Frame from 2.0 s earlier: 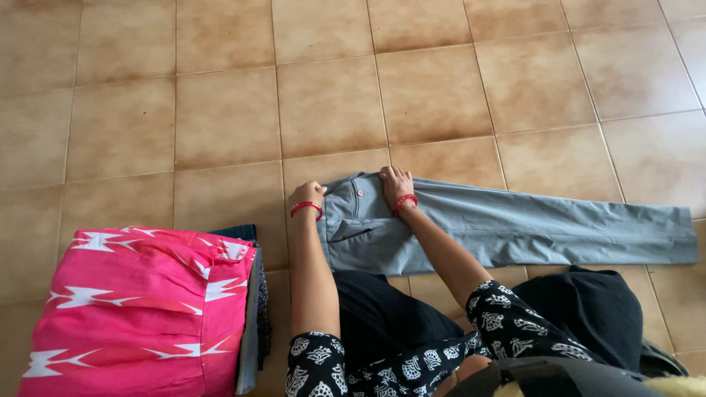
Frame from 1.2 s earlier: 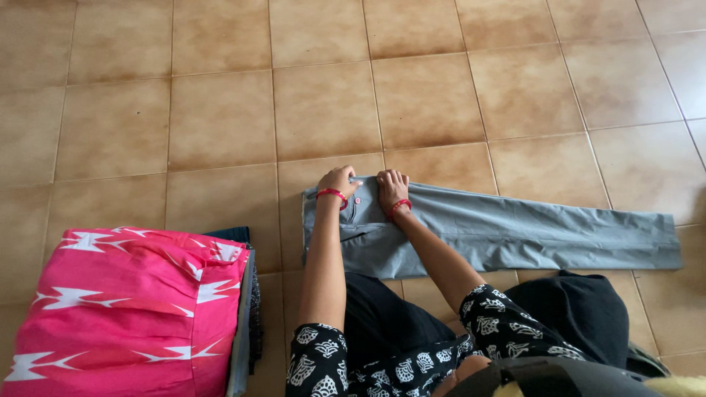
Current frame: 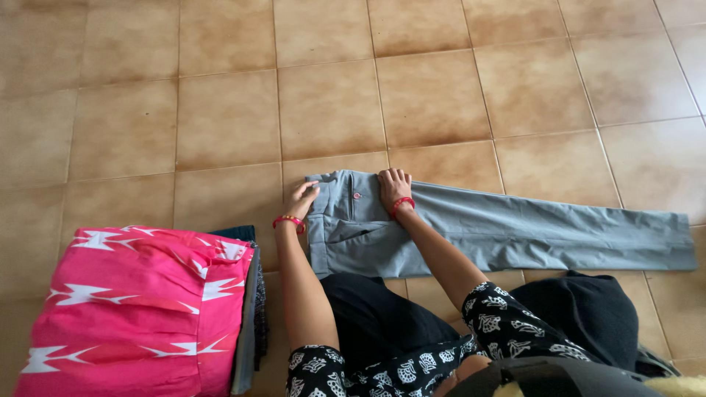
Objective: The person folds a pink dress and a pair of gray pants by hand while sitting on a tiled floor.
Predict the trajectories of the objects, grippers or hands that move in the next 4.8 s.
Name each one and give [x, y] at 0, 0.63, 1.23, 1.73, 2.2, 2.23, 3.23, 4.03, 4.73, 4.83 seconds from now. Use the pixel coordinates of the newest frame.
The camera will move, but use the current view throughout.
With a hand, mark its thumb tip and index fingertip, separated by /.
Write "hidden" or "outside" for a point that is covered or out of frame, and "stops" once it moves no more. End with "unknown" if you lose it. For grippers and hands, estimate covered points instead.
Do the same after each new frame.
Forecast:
gray pants: [474, 229] [472, 231] [474, 229] [474, 229] [474, 230] [474, 230] [478, 234] [458, 226] [469, 222] [475, 218]
left hand: [317, 184]/[319, 180] [307, 181]/[311, 185] [322, 189]/[312, 187] [331, 194]/[316, 194] [328, 192]/[307, 190] [327, 191]/[308, 187] [353, 199]/[341, 191] [378, 240]/[388, 203] [427, 236]/[427, 228] [452, 231]/[452, 224]
right hand: [380, 179]/[380, 177] [380, 178]/[381, 176] [381, 178]/[382, 175] [380, 178]/[382, 176] [380, 179]/[382, 177] [380, 179]/[382, 177] [362, 214]/[361, 195] [490, 226]/[493, 198] [603, 229]/[606, 214] [595, 222]/[599, 209]

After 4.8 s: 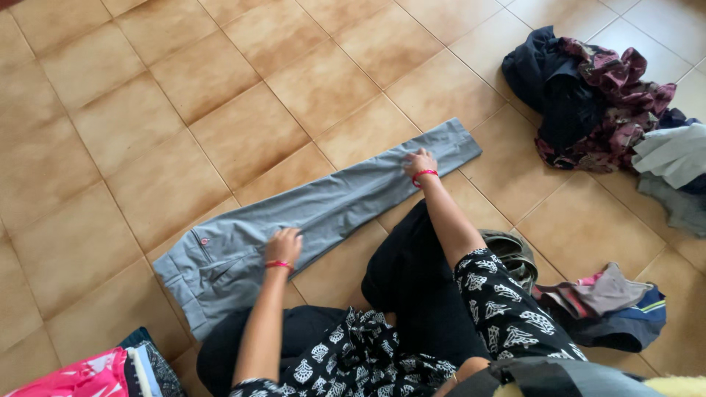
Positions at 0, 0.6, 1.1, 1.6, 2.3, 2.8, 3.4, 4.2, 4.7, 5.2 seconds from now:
gray pants: [314, 215] [314, 222] [316, 208] [316, 208] [319, 212] [326, 220] [318, 224] [277, 248] stops
left hand: [302, 236]/[300, 230] [357, 206]/[339, 187] [352, 212]/[333, 193] [359, 178]/[348, 173] [390, 156]/[381, 150] [300, 219]/[278, 207] [359, 234]/[340, 211] [392, 244]/[378, 223] [253, 262]/[239, 264] [255, 250]/[248, 255]
right hand: [402, 167]/[401, 156] [397, 174]/[394, 149] [440, 138]/[450, 116] [451, 132]/[456, 119] [450, 133]/[464, 115] [464, 136]/[476, 129] [459, 147]/[472, 145] [300, 185]/[295, 172] [370, 191]/[372, 184] [363, 202]/[365, 192]

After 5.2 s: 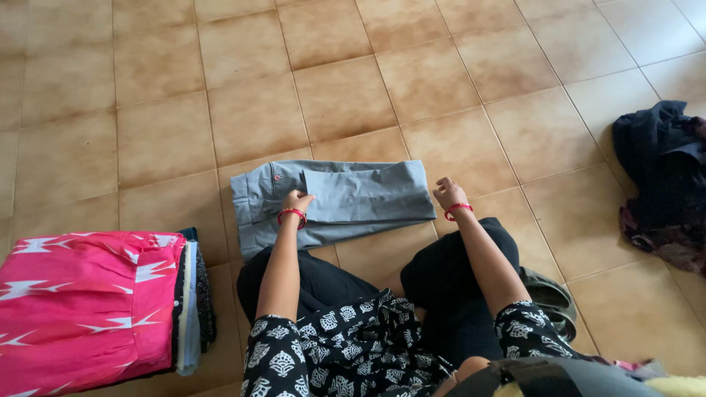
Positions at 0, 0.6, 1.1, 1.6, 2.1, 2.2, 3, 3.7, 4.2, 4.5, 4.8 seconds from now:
gray pants: [331, 202] [320, 202] [344, 194] [373, 192] [371, 189] [370, 190] [376, 186] [343, 193] [335, 194] [336, 190] [335, 188]
left hand: [315, 193]/[306, 196] [273, 212]/[265, 199] [301, 208]/[298, 190] [327, 218]/[323, 193] [324, 219]/[315, 200] [324, 213]/[314, 199] [343, 184]/[338, 180] [332, 189]/[323, 189] [307, 197]/[299, 195] [313, 210]/[300, 210] [310, 210]/[299, 210]
right hand: [431, 188]/[436, 180] [398, 198]/[397, 183] [426, 172]/[433, 171] [396, 192]/[400, 173] [423, 166]/[444, 149] [440, 159]/[465, 147] [438, 161]/[442, 151] [383, 178]/[386, 169] [364, 208]/[367, 188] [351, 216]/[355, 193] [355, 187]/[363, 166]

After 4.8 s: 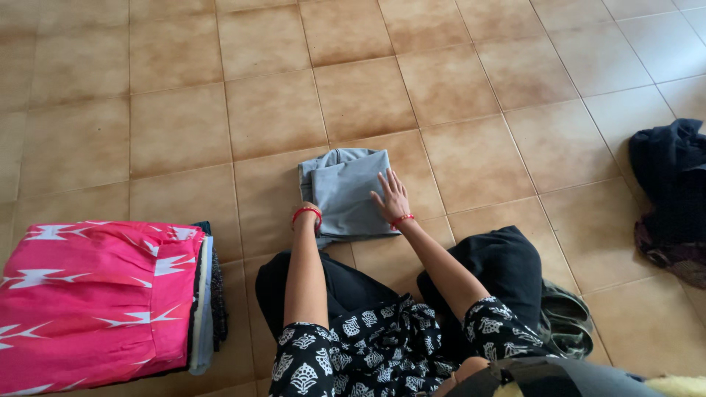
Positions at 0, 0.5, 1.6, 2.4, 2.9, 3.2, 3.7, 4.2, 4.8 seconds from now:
gray pants: [349, 193] [355, 190] [364, 189] [364, 193] [364, 194] [361, 199] [273, 169] [128, 264] [121, 263]
left hand: [322, 213]/[310, 213] [316, 189]/[307, 181] [338, 240]/[326, 240] [338, 202]/[313, 192] [340, 185]/[331, 192] [337, 191]/[331, 193] [228, 188]/[198, 181] [53, 331]/outside [48, 357]/outside
right hand: [371, 193]/[379, 173] [386, 198]/[392, 185] [408, 227]/[412, 206] [400, 206]/[419, 197] [394, 212]/[401, 207] [394, 215]/[398, 207] [319, 191]/[321, 181] [183, 232]/[187, 206] [181, 239]/[171, 213]

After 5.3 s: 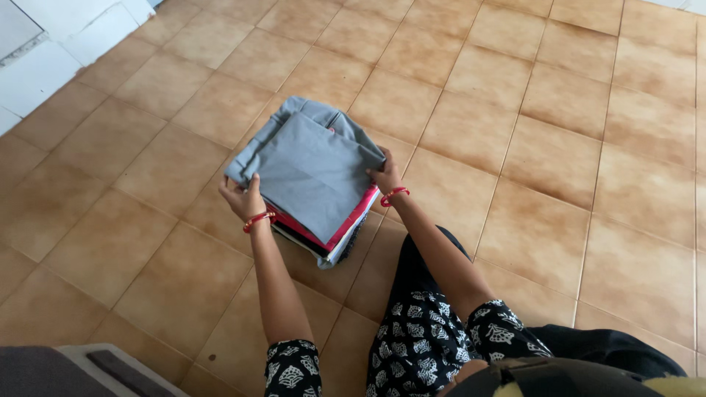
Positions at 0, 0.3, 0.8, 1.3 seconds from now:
left hand: [255, 175]/[226, 173] [248, 182]/[206, 183] [297, 151]/[269, 138] [292, 158]/[263, 145]
right hand: [367, 169]/[376, 146] [346, 173]/[356, 144] [298, 212]/[301, 169] [355, 204]/[378, 174]

